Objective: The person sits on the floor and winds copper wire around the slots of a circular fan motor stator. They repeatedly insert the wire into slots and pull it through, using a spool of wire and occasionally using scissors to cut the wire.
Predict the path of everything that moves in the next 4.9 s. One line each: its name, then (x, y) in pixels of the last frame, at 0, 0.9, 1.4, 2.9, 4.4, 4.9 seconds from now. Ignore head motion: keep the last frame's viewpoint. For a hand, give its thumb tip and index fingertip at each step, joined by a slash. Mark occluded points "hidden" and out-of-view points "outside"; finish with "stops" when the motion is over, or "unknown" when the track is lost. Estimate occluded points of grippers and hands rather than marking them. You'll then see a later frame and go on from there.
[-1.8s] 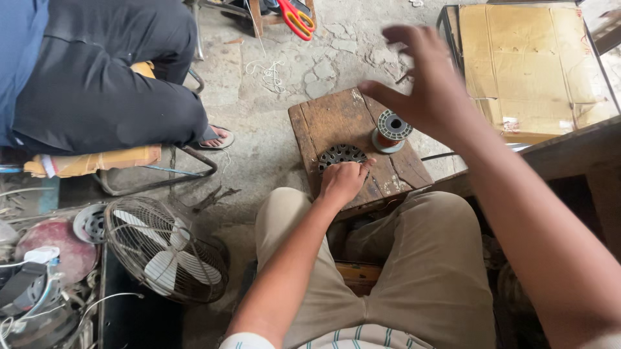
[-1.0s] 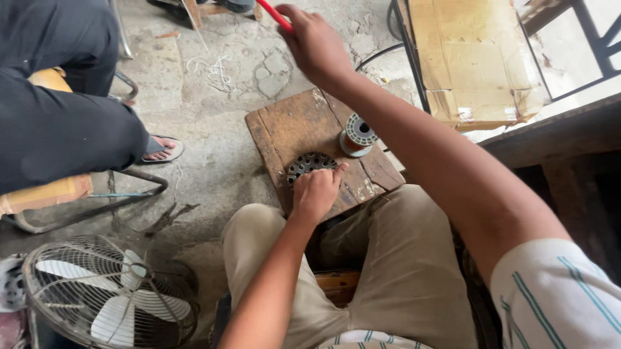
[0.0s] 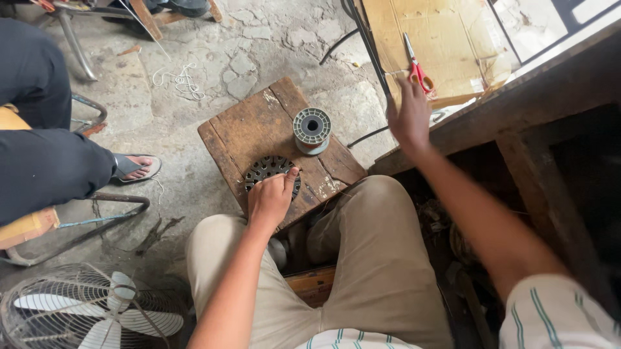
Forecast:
red and yellow handled scissors: (415, 68) (415, 68) (415, 68) (241, 129) (245, 121) (245, 121)
left hand: (296, 168)/(286, 189) (298, 184)/(292, 203) (301, 187)/(292, 210) (297, 181)/(289, 213) (285, 218)/(280, 204) (280, 203)/(274, 204)
right hand: (388, 97)/(400, 79) (283, 258)/(276, 221) (358, 140)/(376, 95) (265, 139)/(237, 123) (326, 210)/(331, 226) (327, 196)/(327, 198)

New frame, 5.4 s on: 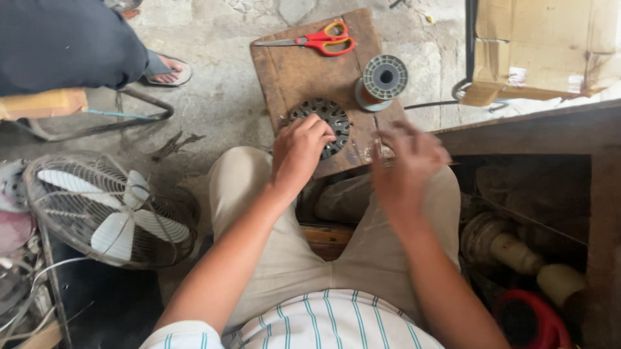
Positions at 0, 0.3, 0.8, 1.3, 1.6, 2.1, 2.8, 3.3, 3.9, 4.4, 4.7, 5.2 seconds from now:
round slotted metal fan stator: (318, 127) (318, 127) (318, 127) (318, 127) (318, 127) (327, 113) (326, 136) (324, 125) (329, 115) (330, 112) (313, 117) (319, 113)
left hand: (333, 139)/(326, 138) (346, 131)/(338, 128) (358, 121)/(359, 105) (357, 113)/(372, 97) (369, 111)/(373, 93) (369, 129)/(343, 77) (342, 162)/(323, 105) (324, 127)/(312, 97) (331, 105)/(313, 89) (339, 126)/(317, 88) (313, 136)/(299, 106) (316, 133)/(301, 99)
right hand: (378, 152)/(381, 138) (431, 116)/(436, 105) (339, 163)/(338, 150) (371, 136)/(372, 133) (372, 128)/(378, 127) (370, 133)/(371, 131) (361, 149)/(365, 147) (368, 152)/(374, 147) (375, 140)/(378, 138) (364, 144)/(368, 138) (341, 144)/(341, 138) (348, 137)/(348, 139)

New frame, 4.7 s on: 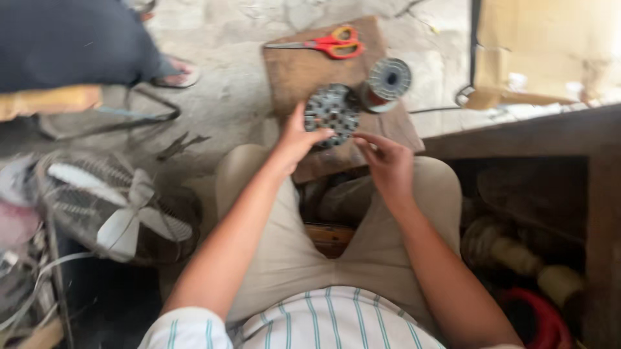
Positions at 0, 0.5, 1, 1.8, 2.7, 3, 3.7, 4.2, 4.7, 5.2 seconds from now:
round slotted metal fan stator: (331, 115) (333, 113) (332, 116) (331, 105) (359, 121) (355, 115) (343, 108) (344, 111) (334, 108) (337, 109)
left hand: (331, 134)/(318, 105) (333, 131)/(319, 98) (340, 139)/(321, 102) (338, 128)/(322, 94) (356, 137)/(350, 111) (354, 135)/(344, 108) (346, 128)/(326, 92) (351, 136)/(332, 98) (342, 131)/(321, 92) (342, 132)/(326, 97)
right hand: (358, 142)/(359, 137) (366, 136)/(366, 138) (368, 134)/(369, 136) (357, 150)/(358, 150) (351, 158)/(362, 166) (349, 154)/(351, 150) (356, 146)/(348, 146) (373, 133)/(363, 137) (358, 143)/(356, 148) (357, 144)/(355, 149)

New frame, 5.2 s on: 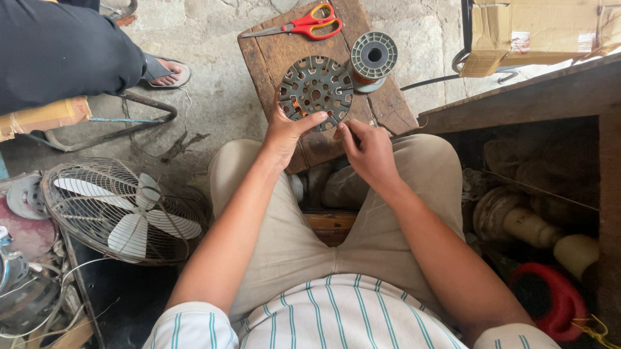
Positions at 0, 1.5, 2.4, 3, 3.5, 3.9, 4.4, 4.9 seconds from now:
round slotted metal fan stator: (315, 93) (321, 88) (330, 95) (313, 92) (327, 100) (333, 95) (328, 93) (327, 93)
left hand: (323, 116)/(303, 82) (324, 110)/(308, 86) (331, 115)/(310, 81) (323, 114)/(305, 84) (330, 124)/(328, 107) (333, 117)/(327, 98) (328, 115)/(317, 90) (330, 118)/(304, 78)
right hand: (340, 127)/(339, 132) (334, 135)/(327, 133) (353, 116)/(339, 120) (347, 125)/(343, 135) (346, 131)/(345, 135) (337, 138)/(338, 144) (334, 141)/(328, 143) (351, 127)/(335, 135)

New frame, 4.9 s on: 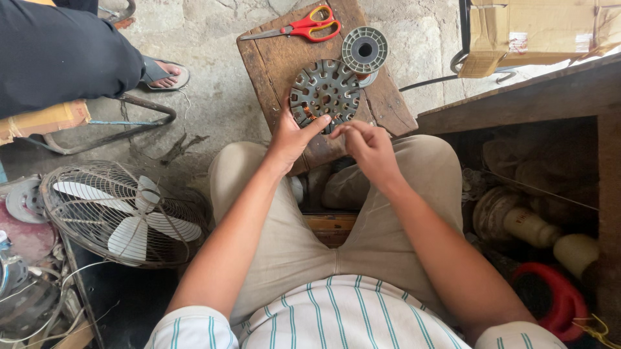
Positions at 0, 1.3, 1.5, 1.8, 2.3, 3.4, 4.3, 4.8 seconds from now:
round slotted metal fan stator: (324, 96) (313, 94) (314, 95) (328, 101) (332, 101) (330, 100) (315, 96) (332, 105)
left hand: (327, 120)/(302, 81) (322, 117)/(310, 91) (323, 118)/(308, 88) (332, 127)/(327, 101) (330, 118)/(319, 93) (330, 122)/(313, 90) (324, 119)/(308, 90) (335, 131)/(321, 95)
right hand: (348, 129)/(333, 138) (342, 129)/(340, 146) (342, 129)/(338, 145) (341, 132)/(335, 143) (328, 146)/(326, 146) (355, 117)/(339, 124) (339, 131)/(335, 148) (337, 140)/(330, 147)

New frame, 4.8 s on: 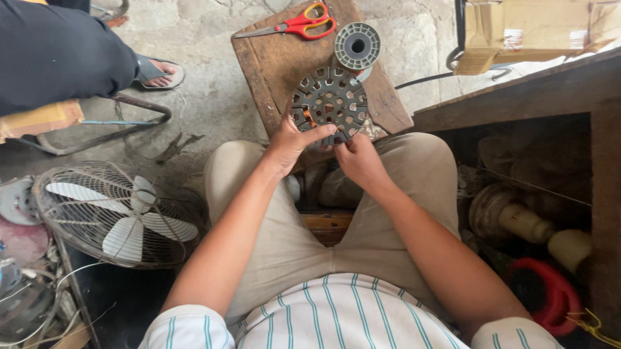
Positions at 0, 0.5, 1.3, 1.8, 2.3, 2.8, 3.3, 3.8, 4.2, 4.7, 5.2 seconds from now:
round slotted metal fan stator: (328, 105) (325, 98) (318, 96) (320, 100) (313, 96) (314, 96) (325, 103) (320, 99) stops
left hand: (331, 130)/(316, 95) (324, 119)/(312, 93) (321, 117)/(300, 84) (326, 125)/(307, 90) (322, 119)/(305, 89) (319, 119)/(313, 97) (329, 124)/(318, 96) (324, 120)/(307, 93) (324, 120)/(305, 89) (320, 115)/(306, 92) (324, 118)/(306, 91)
right hand: (333, 140)/(326, 147) (320, 147)/(310, 150) (335, 136)/(327, 149) (351, 121)/(338, 133) (340, 130)/(335, 144) (336, 130)/(328, 142) (327, 144)/(334, 159) (326, 149)/(317, 150) (329, 145)/(321, 150) (325, 150)/(314, 150) (330, 141)/(321, 151)

